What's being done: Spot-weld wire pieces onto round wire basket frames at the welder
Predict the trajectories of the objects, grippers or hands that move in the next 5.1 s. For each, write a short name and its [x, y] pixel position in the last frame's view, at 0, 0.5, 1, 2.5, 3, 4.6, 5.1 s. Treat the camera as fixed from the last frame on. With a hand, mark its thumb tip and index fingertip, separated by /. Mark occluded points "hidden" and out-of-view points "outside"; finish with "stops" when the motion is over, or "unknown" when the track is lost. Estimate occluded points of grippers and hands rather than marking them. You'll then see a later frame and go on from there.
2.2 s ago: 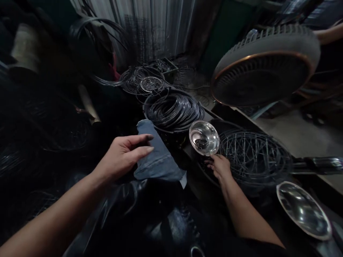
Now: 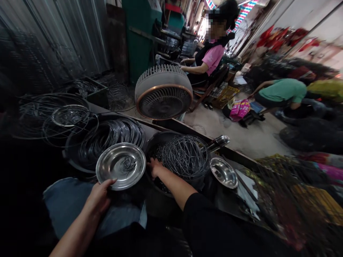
steel bowl of wire pieces: [121, 166] [123, 165] [123, 165] [129, 168] [142, 165] [69, 167] [92, 151]
left hand: [117, 180]/[117, 175] [119, 179]/[119, 174] [119, 179]/[119, 172] [125, 180]/[119, 168] [136, 175]/[134, 165] [65, 183]/[64, 180] [87, 160]/[85, 161]
right hand: [153, 181]/[146, 167] [152, 178]/[146, 164] [149, 177]/[145, 166] [158, 161]/[160, 155] [154, 160]/[156, 152] unknown

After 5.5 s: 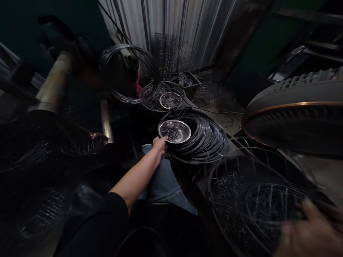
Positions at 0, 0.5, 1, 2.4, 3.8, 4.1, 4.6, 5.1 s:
steel bowl of wire pieces: [175, 131] [174, 133] [174, 133] [173, 134] [174, 147] [169, 155] [163, 171] [172, 173]
round wire basket frame: hidden [180, 162] [114, 159] [93, 145] [99, 149] [98, 151] [99, 150] [102, 151]
left hand: [168, 137]/[165, 136] [158, 172]/[151, 149] [100, 181]/[89, 162] [79, 157]/[75, 155] [82, 162]/[75, 163] [80, 163]/[70, 165] [80, 165]/[70, 165] [83, 165]/[73, 164]

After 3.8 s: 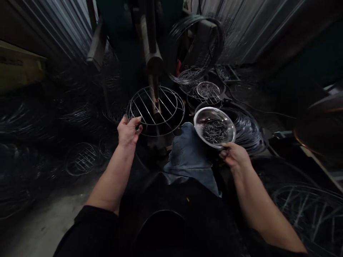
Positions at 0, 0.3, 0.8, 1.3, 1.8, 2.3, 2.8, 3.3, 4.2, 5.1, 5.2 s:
steel bowl of wire pieces: [214, 128] [210, 133] [203, 144] [210, 149] [199, 157] [196, 156] [199, 156] [177, 166] [160, 165] stops
round wire basket frame: [155, 111] [155, 111] [156, 111] [157, 112] [158, 113] [156, 114] [156, 114] [152, 114] [154, 108] [150, 100] [150, 100]
left hand: [141, 117]/[132, 118] [140, 118]/[129, 119] [139, 119]/[128, 118] [141, 120]/[130, 119] [140, 121]/[131, 119] [139, 121]/[129, 117] [140, 121]/[128, 114] [139, 120]/[125, 111] [139, 117]/[131, 118] [137, 109]/[130, 111] [137, 109]/[130, 110]
right hand: [221, 143]/[227, 142] [218, 150]/[223, 151] [215, 161]/[217, 162] [224, 161]/[227, 156] [216, 164]/[218, 157] [212, 162]/[213, 157] [213, 163]/[214, 157] [191, 159]/[187, 156] [160, 171]/[156, 172] [167, 154]/[167, 155] [167, 156]/[166, 156]

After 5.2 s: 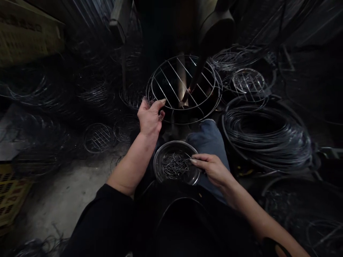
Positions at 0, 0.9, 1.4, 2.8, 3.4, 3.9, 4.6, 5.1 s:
round wire basket frame: [184, 89] [181, 82] [181, 77] [182, 76] [182, 79] [186, 81] [174, 86] [174, 85]
short bent wire piece: [188, 158] [188, 109] [187, 102] [186, 97] [187, 99] hidden hidden hidden
left hand: [165, 99]/[155, 99] [165, 93]/[152, 94] [166, 89]/[153, 86] [167, 81]/[154, 82] [166, 82]/[153, 80] [157, 71]/[153, 77] [154, 88]/[144, 87] [154, 88]/[143, 83]
right hand: [191, 160]/[188, 158] [187, 113]/[185, 111] [188, 104]/[186, 105] [188, 98]/[187, 97] [189, 105]/[188, 102] [190, 121]/[185, 117] [178, 149]/[174, 148] [194, 104]/[188, 104]

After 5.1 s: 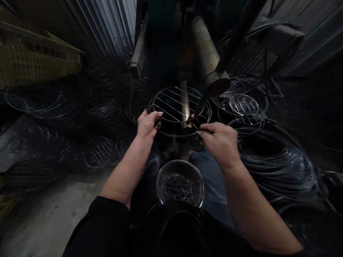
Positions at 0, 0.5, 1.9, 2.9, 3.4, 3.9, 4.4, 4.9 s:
round wire basket frame: [180, 110] [183, 109] [189, 105] [190, 106] [191, 106] [195, 108] [193, 106] [193, 105]
short bent wire piece: [195, 128] [197, 131] [193, 127] [192, 121] [191, 123] [195, 127] [192, 125] [192, 124]
left hand: [162, 112]/[152, 106] [167, 113]/[157, 106] [169, 110]/[162, 104] [169, 104]/[161, 99] [170, 104]/[163, 99] unknown
right hand: [198, 129]/[193, 128] [198, 132]/[195, 130] [196, 130]/[194, 129] [194, 124]/[191, 123] [192, 127]/[190, 125] [196, 136]/[198, 127] [194, 130]/[191, 125] [194, 129]/[192, 125]

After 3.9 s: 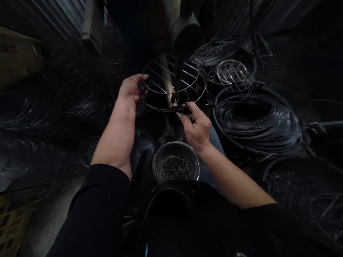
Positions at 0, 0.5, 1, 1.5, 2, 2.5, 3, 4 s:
round wire basket frame: [174, 83] [173, 82] [173, 81] [163, 88] [165, 95] [166, 95] [162, 94] [164, 88]
short bent wire piece: hidden hidden hidden hidden [191, 153] [204, 147] [190, 119] [176, 106]
right hand: [181, 114]/[181, 104] [178, 108]/[175, 104] [178, 108]/[175, 103] [179, 165]/[176, 163] [195, 155]/[191, 156] [203, 147]/[204, 143] [192, 117]/[188, 116] [177, 107]/[177, 108]

